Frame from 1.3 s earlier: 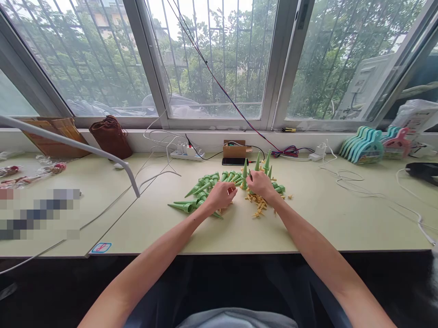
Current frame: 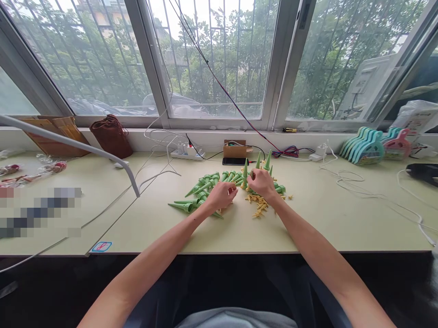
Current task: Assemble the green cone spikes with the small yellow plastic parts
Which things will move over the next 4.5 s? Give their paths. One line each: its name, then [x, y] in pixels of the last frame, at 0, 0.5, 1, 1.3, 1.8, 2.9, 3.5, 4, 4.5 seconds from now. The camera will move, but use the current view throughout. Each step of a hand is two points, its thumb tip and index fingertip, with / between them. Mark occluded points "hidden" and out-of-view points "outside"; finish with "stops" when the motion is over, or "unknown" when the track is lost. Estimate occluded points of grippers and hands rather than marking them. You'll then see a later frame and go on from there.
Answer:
right hand: [251, 176]/[251, 180] [253, 171]/[253, 173] [242, 178]/[243, 182] [245, 186]/[247, 189] [249, 189]/[251, 190] [245, 193]/[253, 196] [254, 195]/[255, 193] [261, 196]/[259, 196] [254, 186]/[255, 189]

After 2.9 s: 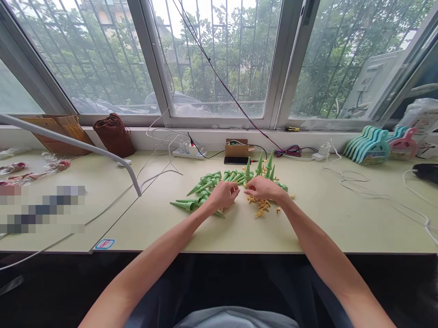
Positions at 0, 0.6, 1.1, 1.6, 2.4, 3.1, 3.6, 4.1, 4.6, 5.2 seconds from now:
green cone spike: hidden hidden hidden hidden [244, 180] [240, 185] [240, 184] [237, 182] [232, 174] [231, 173]
pile of small yellow plastic parts: [261, 205] [261, 205] [261, 205] [261, 205] [261, 205] [260, 203] [254, 198] [245, 196] [236, 199] hidden
left hand: [239, 190]/[238, 195] [239, 190]/[238, 195] [241, 191]/[241, 195] [241, 191]/[241, 196] [246, 189]/[242, 190] [241, 189]/[237, 192] [241, 190]/[236, 193] [239, 187]/[234, 190] [236, 179]/[229, 184] [235, 177]/[230, 183]
right hand: [246, 192]/[255, 195] [255, 195]/[256, 192] [263, 195]/[261, 196] [256, 185]/[257, 188] [244, 175]/[245, 178] [264, 220]/[272, 206] [249, 210]/[259, 201] [246, 202]/[247, 196] [239, 184]/[244, 190] [231, 202]/[231, 206]

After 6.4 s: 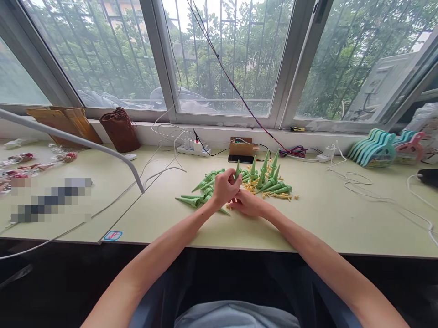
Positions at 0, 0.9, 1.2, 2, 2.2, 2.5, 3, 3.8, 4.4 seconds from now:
right hand: [231, 204]/[230, 205] [236, 202]/[234, 201] [237, 200]/[235, 202] [240, 196]/[237, 200] [238, 195]/[236, 199] [238, 194]/[236, 199] [239, 195]/[237, 201] [244, 178]/[241, 179] [246, 177]/[244, 177]

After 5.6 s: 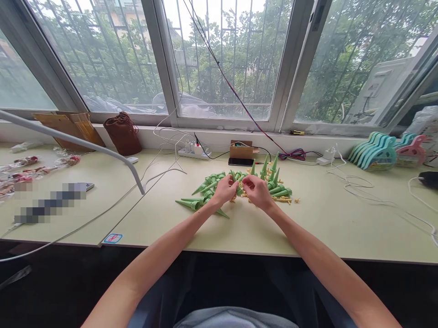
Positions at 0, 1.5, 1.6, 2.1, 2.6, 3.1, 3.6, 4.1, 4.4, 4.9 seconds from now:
green cone spike: [239, 183] [236, 179] [235, 179] [233, 176] [233, 177] [236, 179] stops
right hand: [244, 184]/[242, 185] [242, 184]/[243, 186] [242, 184]/[242, 186] [239, 186]/[240, 185] [240, 185]/[240, 185] [241, 184]/[241, 188] [241, 184]/[241, 189] [241, 183]/[242, 190] [242, 183]/[246, 193] [241, 183]/[247, 193]

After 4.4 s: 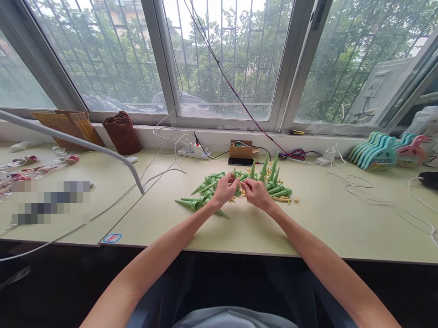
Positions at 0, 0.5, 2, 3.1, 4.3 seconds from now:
green cone spike: [237, 179] [236, 179] [240, 180] [244, 189] [243, 183]
left hand: [241, 178]/[235, 184] [241, 177]/[236, 183] [239, 174]/[237, 181] [246, 181]/[242, 181] [236, 170]/[237, 190]
right hand: [242, 183]/[246, 193] [241, 182]/[247, 192] [246, 177]/[250, 188] [247, 177]/[253, 188] [250, 174]/[251, 185]

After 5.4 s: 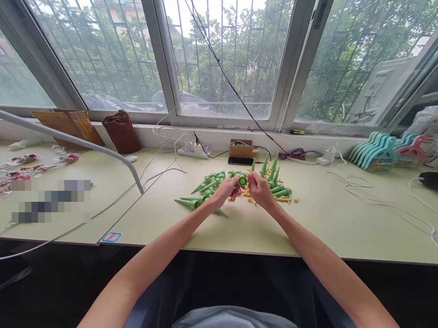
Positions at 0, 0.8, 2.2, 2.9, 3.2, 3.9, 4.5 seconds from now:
green cone spike: [242, 180] [242, 178] [244, 180] [242, 180] [242, 179] [244, 189] [242, 186]
left hand: [242, 174]/[242, 189] [245, 180]/[241, 183] [245, 185]/[244, 183] [244, 185]/[247, 181] [239, 175]/[238, 177] [247, 182]/[243, 179] [245, 183]/[244, 176]

